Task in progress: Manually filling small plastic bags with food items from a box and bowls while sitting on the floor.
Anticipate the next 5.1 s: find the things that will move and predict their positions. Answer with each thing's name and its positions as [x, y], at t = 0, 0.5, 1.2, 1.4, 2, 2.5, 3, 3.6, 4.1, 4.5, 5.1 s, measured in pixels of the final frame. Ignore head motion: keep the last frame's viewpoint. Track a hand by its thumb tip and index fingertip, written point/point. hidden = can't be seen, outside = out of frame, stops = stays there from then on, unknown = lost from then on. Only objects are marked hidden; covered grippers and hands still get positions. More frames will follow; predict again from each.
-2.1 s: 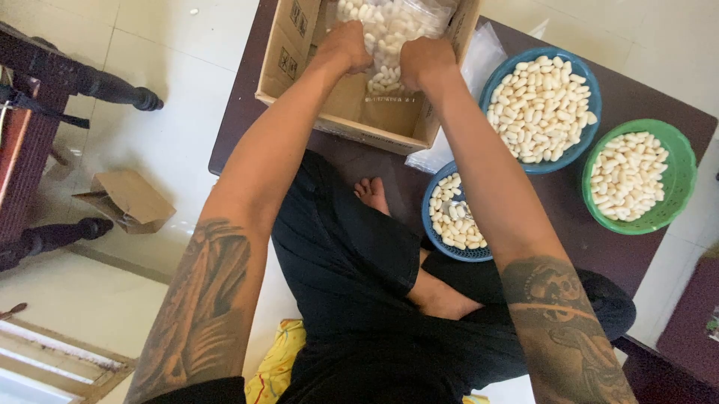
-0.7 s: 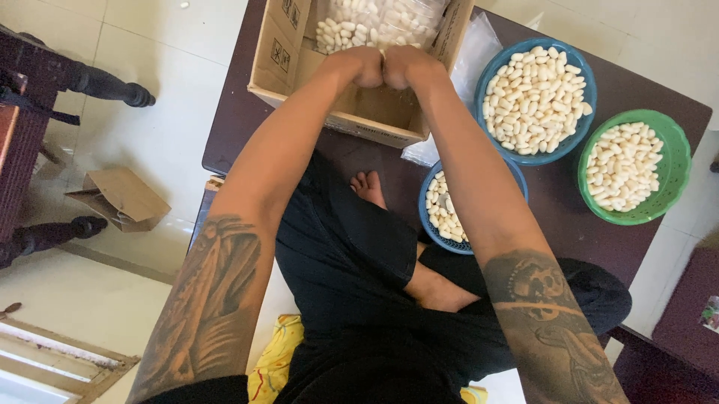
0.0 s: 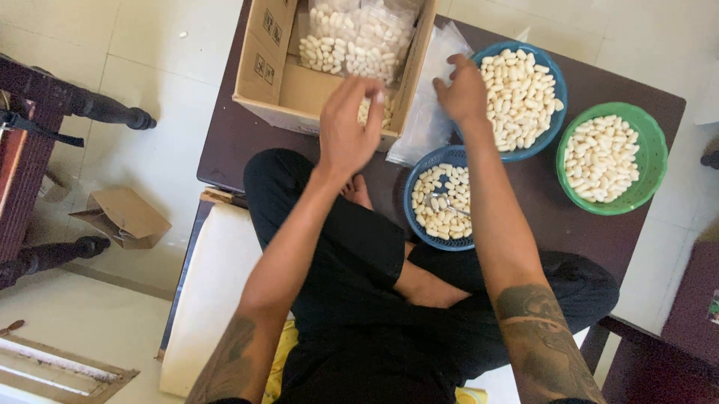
clear plastic bag packed with white pieces: [375, 111] [369, 109] [365, 108] [355, 97] [331, 52] [326, 52] stops
small clear zip bag: hidden hidden hidden hidden hidden hidden hidden [440, 65] [437, 107] [434, 221] [446, 205]
left hand: [379, 94]/[385, 92] [349, 91]/[347, 89] [353, 103]/[358, 85] [331, 78]/[340, 83] [313, 51]/[310, 49] [319, 68]/[331, 64] [313, 73]/[312, 77] [419, 193]/[422, 192] [395, 172]/[405, 172] [430, 223]/[430, 226] [436, 234]/[429, 235]
right hand: [435, 79]/[448, 61] [400, 36]/[390, 29] [374, 88]/[379, 68] [376, 93]/[382, 83] [340, 47]/[342, 45] [334, 53]/[342, 50] [348, 66]/[349, 68] [420, 77]/[439, 58] [445, 136]/[443, 121] [443, 253]/[441, 242] [445, 227]/[445, 222]

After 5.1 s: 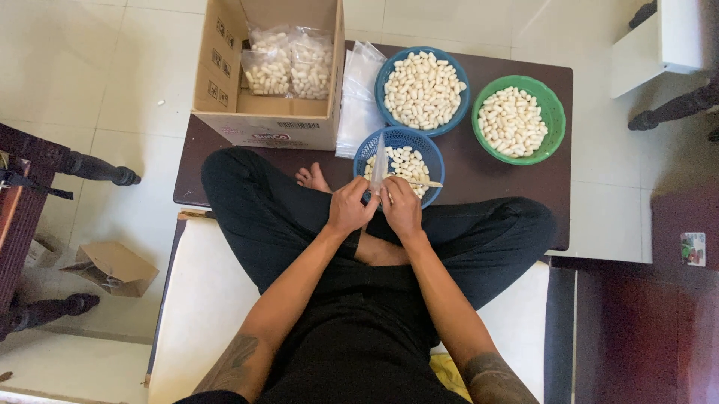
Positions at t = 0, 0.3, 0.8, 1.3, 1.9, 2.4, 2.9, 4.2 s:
small clear zip bag: [379, 165] [384, 170] [385, 173] [389, 174] [388, 171] [383, 177] [388, 174] [358, 164]
metal spoon: [416, 182] [416, 182] [416, 182] [416, 182] [416, 182] [416, 182] [416, 182] [416, 166]
left hand: [375, 190]/[370, 193] [373, 191]/[368, 198] [377, 188]/[369, 192] [382, 192]/[375, 198] [378, 185]/[371, 191] [382, 183]/[374, 194] [377, 184]/[370, 187] [334, 145]/[344, 151]
right hand: [383, 186]/[382, 181] [391, 192]/[395, 195] [399, 181]/[400, 189] [403, 182]/[402, 191] [393, 179]/[406, 178] [389, 181]/[394, 185] [405, 177]/[404, 186] [419, 169]/[418, 160]

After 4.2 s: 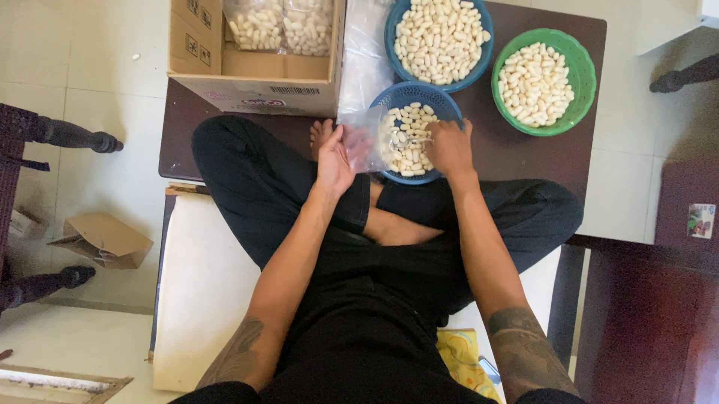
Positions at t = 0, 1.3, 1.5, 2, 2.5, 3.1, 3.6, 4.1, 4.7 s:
small clear zip bag: [363, 139] [372, 131] [372, 129] [377, 129] [369, 127] [367, 128] [370, 128] [374, 128] [364, 126]
metal spoon: [424, 136] [435, 133] [421, 131] [384, 130] [436, 114] [417, 136] [424, 120] [395, 124] [436, 112]
left hand: [336, 117]/[347, 123] [341, 122]/[344, 122] [340, 121]/[341, 116] [355, 121]/[357, 115] [365, 128]/[355, 116] [329, 111]/[345, 107] [335, 115]/[350, 111] stops
right hand: [428, 142]/[428, 131] [452, 139]/[446, 139] [441, 136]/[434, 136] [412, 135]/[407, 135] [460, 130]/[454, 125] [426, 142]/[424, 140] [445, 126]/[443, 124] [421, 125]/[417, 127] [464, 121]/[457, 119]

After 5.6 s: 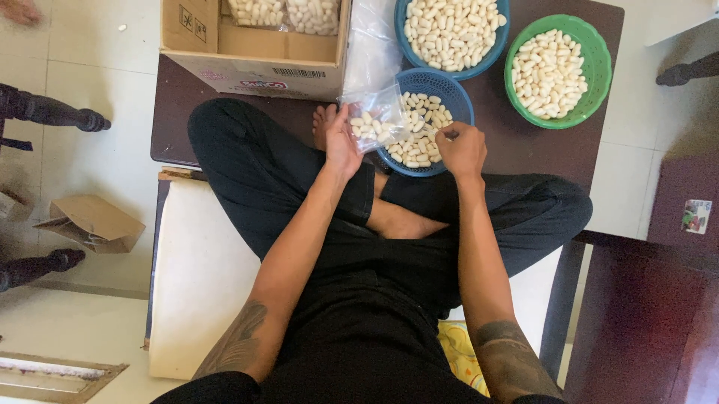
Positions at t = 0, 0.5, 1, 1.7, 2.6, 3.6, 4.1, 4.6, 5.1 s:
small clear zip bag: [374, 120] [379, 118] [389, 123] [384, 122] [380, 117] [391, 123] [378, 120] [379, 115] [391, 125]
metal spoon: [435, 131] [449, 114] [410, 113] [418, 116] [427, 137] [428, 111] [457, 117] [429, 137] [428, 142]
left hand: [347, 101]/[364, 101] [337, 103]/[348, 100] [361, 103]/[379, 103] [378, 116]/[374, 108] [354, 102]/[364, 99] [365, 108]/[378, 104] [353, 103]/[371, 102] [356, 102]/[370, 97] [365, 111]/[379, 110]
right hand: [441, 134]/[441, 134] [461, 118]/[462, 118] [422, 115]/[419, 116] [437, 121]/[428, 117] [435, 139]/[437, 139] [445, 116]/[440, 111] [475, 130]/[472, 125] [444, 141]/[439, 138] [438, 145]/[434, 143]

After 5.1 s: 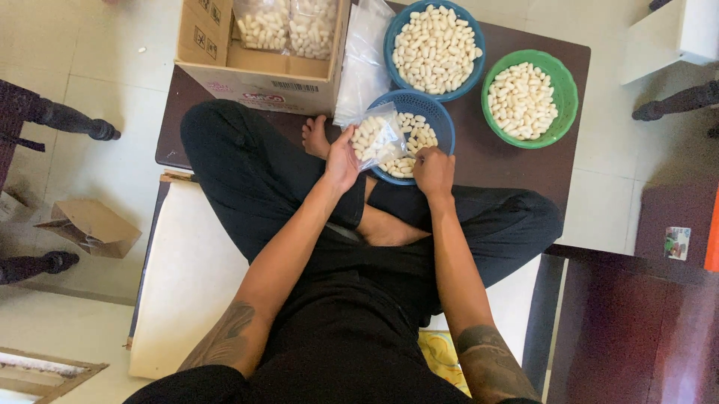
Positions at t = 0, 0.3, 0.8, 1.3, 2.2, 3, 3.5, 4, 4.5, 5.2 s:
small clear zip bag: [376, 137] [377, 142] [375, 137] [366, 141] [373, 140] [374, 136] [373, 137] [372, 134] [362, 130] [368, 128]
metal spoon: [411, 156] [411, 159] [412, 158] [410, 156] [413, 155] [418, 149] [413, 146] [452, 121] [442, 147] [425, 158]
left hand: [353, 123]/[366, 123] [355, 129]/[365, 130] [347, 124]/[364, 127] [338, 126]/[359, 127] [341, 125]/[360, 124] [338, 122]/[360, 120] [340, 124]/[361, 122] [357, 130]/[359, 122] [351, 125]/[355, 114] [354, 120]/[360, 113]
right hand: [421, 159]/[417, 157] [418, 160]/[416, 159] [423, 160]/[421, 159] [420, 162]/[420, 159] [423, 159]/[423, 157] [431, 153]/[429, 152] [427, 151]/[424, 150] [461, 146]/[460, 135] [453, 155]/[455, 149] [434, 150]/[433, 154]

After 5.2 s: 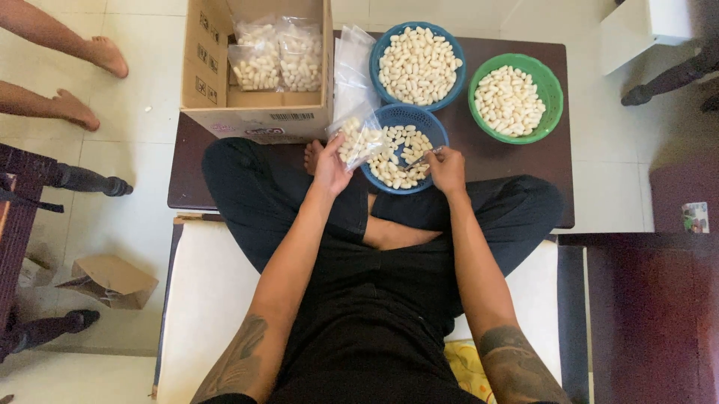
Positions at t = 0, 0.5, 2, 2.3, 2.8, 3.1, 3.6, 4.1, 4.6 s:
small clear zip bag: [359, 138] [357, 138] [367, 149] [367, 152] [365, 151] [368, 155] [360, 152] stops
metal spoon: [420, 160] [427, 150] [439, 125] [422, 152] [422, 151] [427, 148] [417, 157] [441, 130] [412, 128]
left hand: [346, 132]/[350, 126] [333, 128]/[348, 125] [338, 136]/[356, 132] [339, 135]/[361, 135] [334, 133]/[352, 132] [338, 135]/[355, 135] [329, 133]/[354, 131] stops
right hand: [428, 152]/[427, 156] [446, 142]/[442, 146] [468, 125]/[461, 126] [437, 142]/[435, 146] [442, 143]/[439, 146] [450, 143]/[447, 144] [431, 147]/[428, 149] [467, 126]/[464, 126] [436, 123]/[430, 127]

